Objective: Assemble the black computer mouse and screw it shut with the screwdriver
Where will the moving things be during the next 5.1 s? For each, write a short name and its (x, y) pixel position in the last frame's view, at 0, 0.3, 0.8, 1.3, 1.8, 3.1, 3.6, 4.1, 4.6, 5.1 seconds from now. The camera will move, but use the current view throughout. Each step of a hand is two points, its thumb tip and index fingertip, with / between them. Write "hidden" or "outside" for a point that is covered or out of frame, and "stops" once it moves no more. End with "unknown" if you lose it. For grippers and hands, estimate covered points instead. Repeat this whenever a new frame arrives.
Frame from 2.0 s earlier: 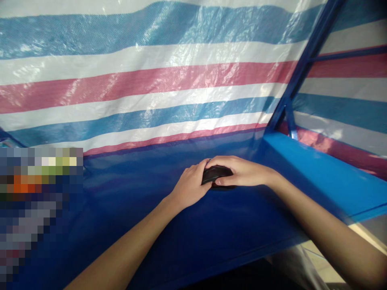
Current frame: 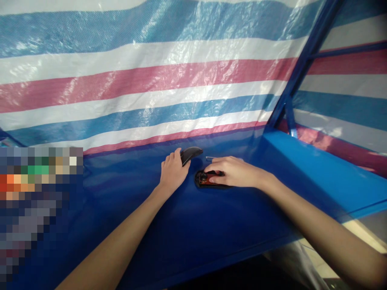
black mouse base: (215, 182) (215, 183) (216, 185) (219, 186) (220, 187) (222, 184) stops
green and orange circuit board: (208, 178) (208, 178) (208, 179) (211, 179) (211, 178) (212, 170) (212, 167) stops
left hand: (187, 160)/(180, 149) (191, 165)/(184, 153) (195, 164)/(189, 151) (202, 170)/(209, 167) (201, 171)/(208, 169) (216, 176)/(214, 166) (211, 169)/(210, 161) (207, 166)/(208, 155) (207, 166)/(205, 156) (202, 161)/(203, 153)
right hand: (210, 179)/(206, 177) (208, 180)/(212, 183) (209, 184)/(215, 184) (212, 185)/(218, 184) (213, 184)/(220, 182) (216, 175)/(224, 178) (215, 166)/(221, 176) (214, 172)/(220, 178) (217, 173)/(227, 175) (217, 172)/(226, 176)

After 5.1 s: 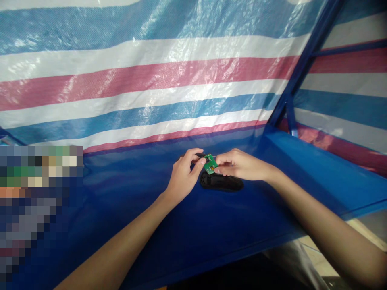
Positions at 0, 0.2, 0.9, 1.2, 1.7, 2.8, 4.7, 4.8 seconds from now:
left hand: (202, 160)/(203, 152) (203, 161)/(203, 153) (207, 167)/(205, 148) (207, 169)/(207, 148) (207, 168)/(208, 150) (209, 170)/(209, 152) stops

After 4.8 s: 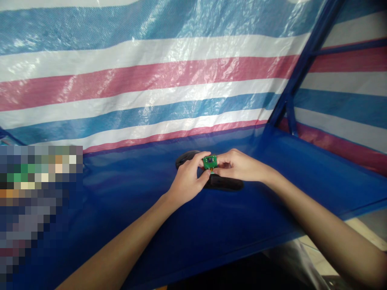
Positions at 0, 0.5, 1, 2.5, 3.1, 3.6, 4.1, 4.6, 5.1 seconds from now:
green and orange circuit board: (210, 163) (210, 163) (210, 164) (211, 164) (209, 159) (207, 161) (209, 161) (207, 155) (209, 156)
left hand: (207, 171)/(210, 154) (208, 171)/(211, 155) (208, 172)/(211, 155) (207, 172)/(213, 155) (207, 167)/(209, 168) (208, 168)/(209, 171) (207, 166)/(210, 167) stops
right hand: (216, 171)/(216, 175) (217, 172)/(217, 176) (216, 173)/(213, 175) (217, 173)/(215, 176) (213, 168)/(212, 172) (212, 168)/(214, 175) (212, 166)/(218, 171) stops

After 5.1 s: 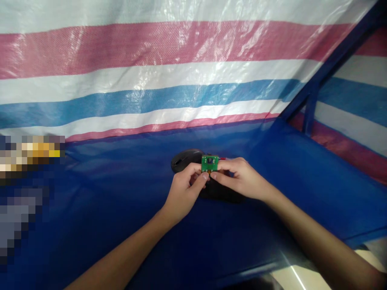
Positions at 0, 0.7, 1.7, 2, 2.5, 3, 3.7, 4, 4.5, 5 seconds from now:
green and orange circuit board: (210, 164) (209, 169) (213, 168) (209, 167) (212, 164) (212, 168) (212, 163) (211, 167) (205, 174) (200, 177)
left hand: (206, 176)/(208, 175) (207, 179)/(209, 179) (207, 176)/(205, 181) (206, 174)/(206, 180) (209, 181)/(214, 176) (208, 178)/(205, 175) (211, 178)/(212, 175) (205, 172)/(210, 174) (211, 175)/(207, 165) (209, 173)/(204, 161)
right hand: (212, 176)/(215, 182) (213, 179)/(214, 184) (214, 176)/(220, 181) (221, 167)/(212, 149) (216, 168)/(210, 170) (215, 168)/(208, 152) (213, 167)/(211, 156) (212, 170)/(216, 168) (210, 174)/(206, 162) (206, 180)/(205, 175)

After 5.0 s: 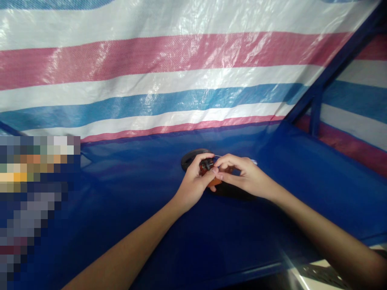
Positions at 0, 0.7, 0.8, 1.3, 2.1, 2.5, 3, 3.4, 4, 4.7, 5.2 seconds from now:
green and orange circuit board: (211, 172) (210, 163) (213, 164) (221, 158) (215, 165) (218, 165) (223, 163) (216, 166) stops
left hand: (221, 168)/(215, 157) (217, 164)/(210, 160) (217, 164)/(210, 162) (217, 165)/(217, 165) (222, 171)/(216, 164) (216, 165)/(218, 167) (215, 162)/(219, 166) (211, 164)/(207, 156) (214, 165)/(210, 155) (206, 153)/(213, 160) (206, 152)/(217, 168)
right hand: (217, 175)/(216, 171) (221, 172)/(216, 174) (220, 171)/(218, 176) (221, 167)/(227, 161) (221, 175)/(214, 160) (225, 164)/(219, 161) (231, 161)/(227, 158) (227, 159)/(218, 157) (221, 163)/(214, 161) (221, 166)/(212, 159) (222, 165)/(214, 154)

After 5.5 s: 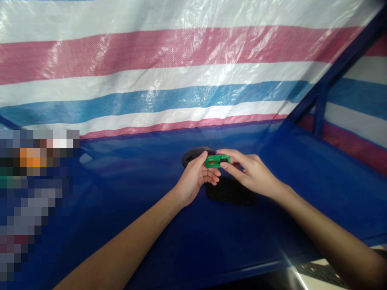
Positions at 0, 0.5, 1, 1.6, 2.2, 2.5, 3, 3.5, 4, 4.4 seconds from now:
left hand: (208, 150)/(218, 167) (208, 150)/(218, 166) (205, 149)/(216, 165) (207, 150)/(217, 168) (208, 150)/(217, 169) (206, 150)/(217, 168) (205, 149)/(214, 167) (206, 149)/(215, 168) (208, 153)/(218, 166) (217, 167)/(215, 161)
right hand: (222, 165)/(216, 153) (224, 164)/(216, 151) (224, 165)/(214, 148) (221, 169)/(214, 156) (223, 167)/(215, 158) (224, 168)/(214, 154) (226, 170)/(213, 152) (226, 170)/(215, 154) (229, 157)/(216, 150) (227, 162)/(218, 146)

